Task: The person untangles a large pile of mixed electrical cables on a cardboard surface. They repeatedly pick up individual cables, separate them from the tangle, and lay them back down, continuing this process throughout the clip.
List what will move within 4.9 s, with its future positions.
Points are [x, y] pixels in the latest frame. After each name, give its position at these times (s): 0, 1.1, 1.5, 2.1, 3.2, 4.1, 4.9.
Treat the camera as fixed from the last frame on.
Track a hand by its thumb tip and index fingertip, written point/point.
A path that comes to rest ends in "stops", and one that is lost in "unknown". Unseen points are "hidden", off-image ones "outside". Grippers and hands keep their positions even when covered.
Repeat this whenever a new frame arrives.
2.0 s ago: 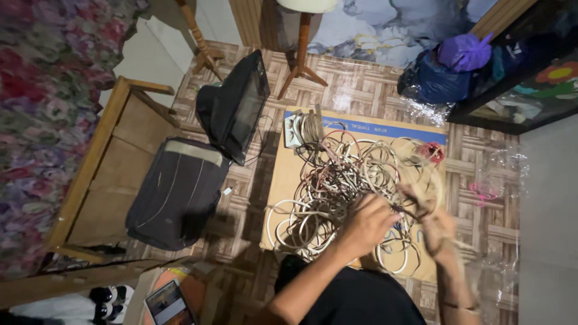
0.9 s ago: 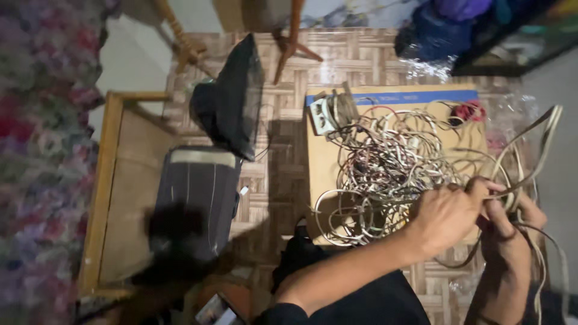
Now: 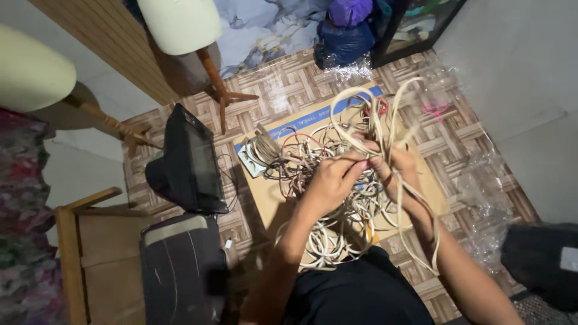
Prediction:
tangled pile of mixed cables: [334, 194] [375, 186] [359, 189] [358, 191] [358, 196] [354, 195] [349, 191]
long beige cable: [384, 149] [425, 112] [451, 91] [415, 131] [385, 151] [394, 130] [460, 95]
left hand: [360, 166]/[361, 162] [371, 166]/[366, 164] [344, 183]/[343, 178] [368, 190]/[363, 186] [360, 188]/[360, 181] [343, 186]/[342, 179] [333, 218]/[332, 218]
right hand: [382, 150]/[375, 145] [432, 126]/[421, 112] [454, 104]/[447, 108] [408, 139]/[402, 143] [385, 159]/[384, 161] [393, 142]/[385, 140] [500, 70]/[481, 84]

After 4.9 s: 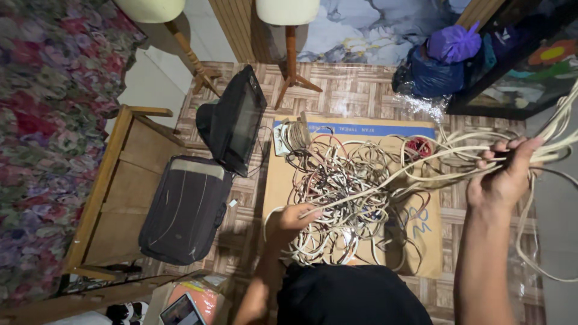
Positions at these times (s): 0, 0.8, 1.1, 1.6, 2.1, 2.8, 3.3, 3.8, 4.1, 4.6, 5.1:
tangled pile of mixed cables: [341, 197] [336, 196] [338, 189] [340, 205] [331, 205] [319, 193] [330, 186] [339, 196] [340, 189] [338, 190] [330, 179]
long beige cable: [488, 155] [370, 166] [371, 167] [366, 182] [279, 206] [281, 200] [266, 187] [291, 218] [264, 212] [300, 218] [286, 188]
left hand: [315, 212]/[315, 213] [254, 201]/[267, 207] [278, 223]/[274, 220] [324, 217]/[317, 204] [302, 220]/[293, 207] [293, 209]/[290, 202] [277, 203]/[274, 192] [302, 228]/[300, 224] [273, 213]/[267, 208] [312, 220]/[310, 215] [289, 189]/[292, 196]
right hand: [543, 150]/[518, 156] [354, 185]/[361, 180] [382, 190]/[383, 172] [369, 204]/[359, 190] [371, 215]/[356, 187] [338, 220]/[347, 207] [383, 240]/[387, 234] [339, 231]/[343, 222] [371, 215]/[372, 210] [318, 204]/[323, 184] [313, 216]/[321, 201]

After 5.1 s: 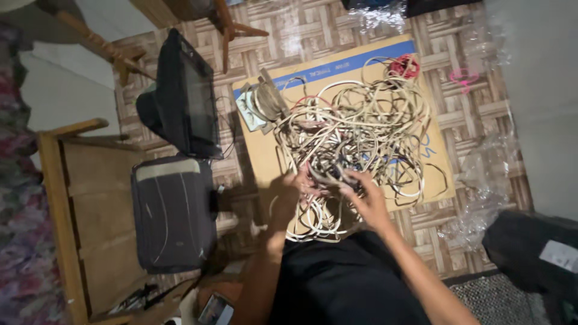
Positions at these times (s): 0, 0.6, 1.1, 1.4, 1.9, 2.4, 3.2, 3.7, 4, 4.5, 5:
tangled pile of mixed cables: [348, 146] [342, 151] [350, 149] [368, 149] [365, 157] [365, 157] [351, 155] [353, 159] [347, 145] stops
long beige cable: [298, 172] [270, 170] [293, 163] [311, 153] [335, 174] [238, 185] [282, 220] [241, 191] [310, 226] [292, 197] [351, 181]
black cable: [332, 176] [387, 145] [416, 119] [384, 134] [470, 141] [424, 142] hidden hidden hidden hidden hidden
left hand: [302, 171]/[307, 178] [287, 178]/[284, 177] [305, 181]/[301, 181] [330, 171]/[323, 156] [355, 195]/[343, 171] [258, 202]/[253, 211] [287, 237]/[295, 241] [245, 272]/[259, 274] [312, 241]/[327, 249] [258, 213]/[266, 172] [287, 162]/[303, 141]
right hand: [340, 192]/[344, 173] [416, 145]/[410, 151] [450, 132]/[437, 131] [411, 132]/[403, 139] [518, 128]/[499, 141] [452, 124]/[447, 129] [334, 172]/[338, 157] [346, 133]/[336, 118] [331, 226]/[314, 209] [357, 199]/[353, 201] [443, 195]/[449, 186]

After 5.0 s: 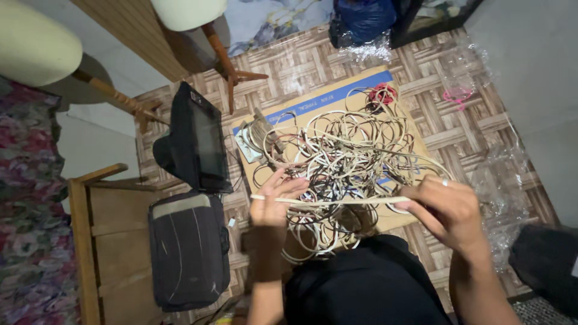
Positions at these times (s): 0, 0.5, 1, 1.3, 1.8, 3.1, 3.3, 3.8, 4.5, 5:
long beige cable: [316, 202] [331, 231] [271, 230] [317, 256] [191, 274] [253, 218] [263, 204] [243, 225] [307, 173] [291, 188]
left hand: [258, 190]/[275, 170] [323, 249]/[339, 247] [244, 223]/[251, 204] [315, 273]/[331, 285] [169, 260]/[181, 249] [255, 210]/[261, 203] [273, 197]/[271, 190] [256, 221]/[253, 229] [334, 186]/[317, 181] [308, 192]/[300, 189]
right hand: [399, 207]/[404, 198] [332, 234]/[317, 211] [333, 239]/[333, 234] [321, 234]/[327, 229] [262, 295]/[275, 290] [368, 170]/[379, 153] [369, 168]/[374, 153] [377, 171]/[382, 166] [335, 138]/[343, 129] [401, 142]/[401, 136]

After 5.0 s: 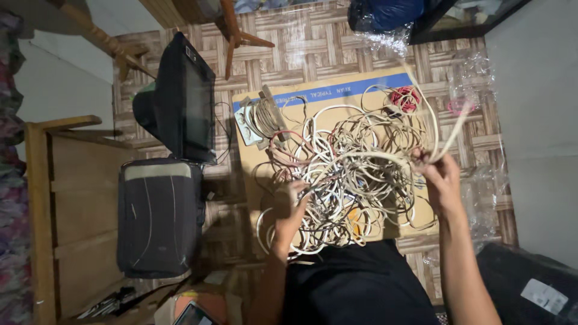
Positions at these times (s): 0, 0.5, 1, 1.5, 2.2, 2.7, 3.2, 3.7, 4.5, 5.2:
tangled pile of mixed cables: [345, 176] [342, 178] [342, 180] [339, 184] [341, 190] [345, 183] [335, 178] [337, 175] [358, 180] [353, 187]
long beige cable: [291, 188] [286, 212] [268, 229] [301, 224] [260, 228] [283, 228] [263, 222] [290, 232] [320, 239] [272, 271]
left hand: [309, 195]/[301, 189] [314, 217]/[299, 221] [293, 226]/[280, 220] [318, 229]/[311, 217] [271, 221]/[274, 219] [306, 230]/[297, 214] [279, 223]/[277, 221] [310, 240]/[311, 224] [344, 240]/[334, 242] [286, 255]/[279, 249]
right hand: [423, 166]/[424, 158] [346, 224]/[351, 215] [350, 206]/[349, 199] [344, 207]/[347, 189] [364, 199]/[365, 191] [342, 209]/[345, 194] [361, 198]/[372, 192] [369, 206]/[371, 204] [389, 218]/[391, 187] [426, 161]/[419, 152]

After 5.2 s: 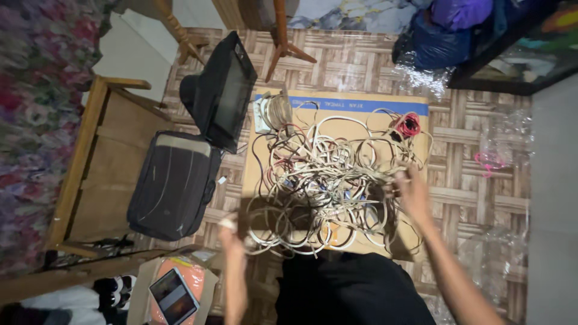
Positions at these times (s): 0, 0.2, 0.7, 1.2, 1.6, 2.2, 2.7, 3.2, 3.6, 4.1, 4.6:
tangled pile of mixed cables: [330, 185] [330, 177] [311, 173] [302, 160] [307, 159] [311, 164] [327, 164] [323, 166] [316, 156] [306, 164] [297, 159]
long beige cable: [228, 224] [280, 202] [220, 189] [215, 128] [240, 180] [253, 168] [259, 135] [264, 156] [266, 177] [254, 176] [229, 175]
left hand: [246, 215]/[243, 209] [310, 219]/[298, 203] [226, 192]/[231, 187] [219, 133]/[229, 130] [248, 182]/[253, 180] [263, 170]/[262, 161] [274, 147]/[264, 149] [275, 171]/[270, 166] [271, 192]/[268, 186] [256, 190]/[262, 185] [242, 183]/[237, 177]
right hand: [396, 175]/[394, 167] [326, 218]/[326, 194] [330, 169]/[330, 160] [328, 164]/[336, 154] [304, 176]/[326, 176] [286, 205]/[286, 203] [310, 171]/[329, 174] [345, 197]/[354, 193] [323, 157]/[326, 150] [311, 130]/[309, 123] [302, 170]/[308, 160]

